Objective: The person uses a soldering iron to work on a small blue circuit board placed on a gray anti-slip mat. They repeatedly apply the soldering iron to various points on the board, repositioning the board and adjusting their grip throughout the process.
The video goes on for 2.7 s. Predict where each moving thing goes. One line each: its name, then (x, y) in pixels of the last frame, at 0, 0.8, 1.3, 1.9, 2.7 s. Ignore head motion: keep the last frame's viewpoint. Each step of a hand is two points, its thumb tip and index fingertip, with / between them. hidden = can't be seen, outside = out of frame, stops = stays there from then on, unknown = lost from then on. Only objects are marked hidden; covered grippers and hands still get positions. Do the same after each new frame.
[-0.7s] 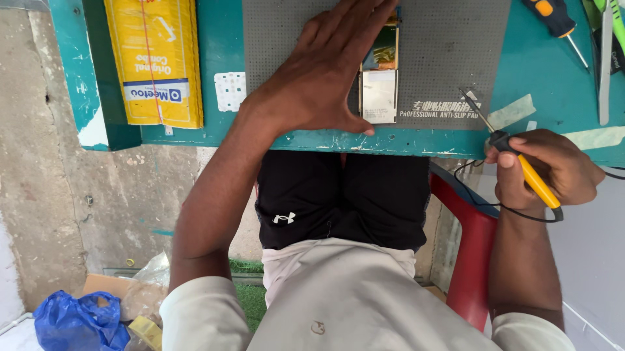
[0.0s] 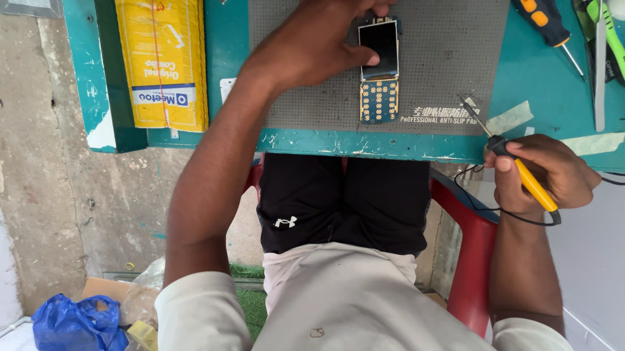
blue phone circuit board with screen: (379, 72) (376, 71) (264, 67) (136, 62) (125, 62)
yellow-handled soldering iron: (511, 158) (517, 157) (518, 151) (503, 159) (504, 144)
right hand: (502, 150)/(518, 143) (507, 154)/(520, 146) (509, 151)/(520, 145) (491, 148)/(503, 143) (479, 149)/(500, 136)

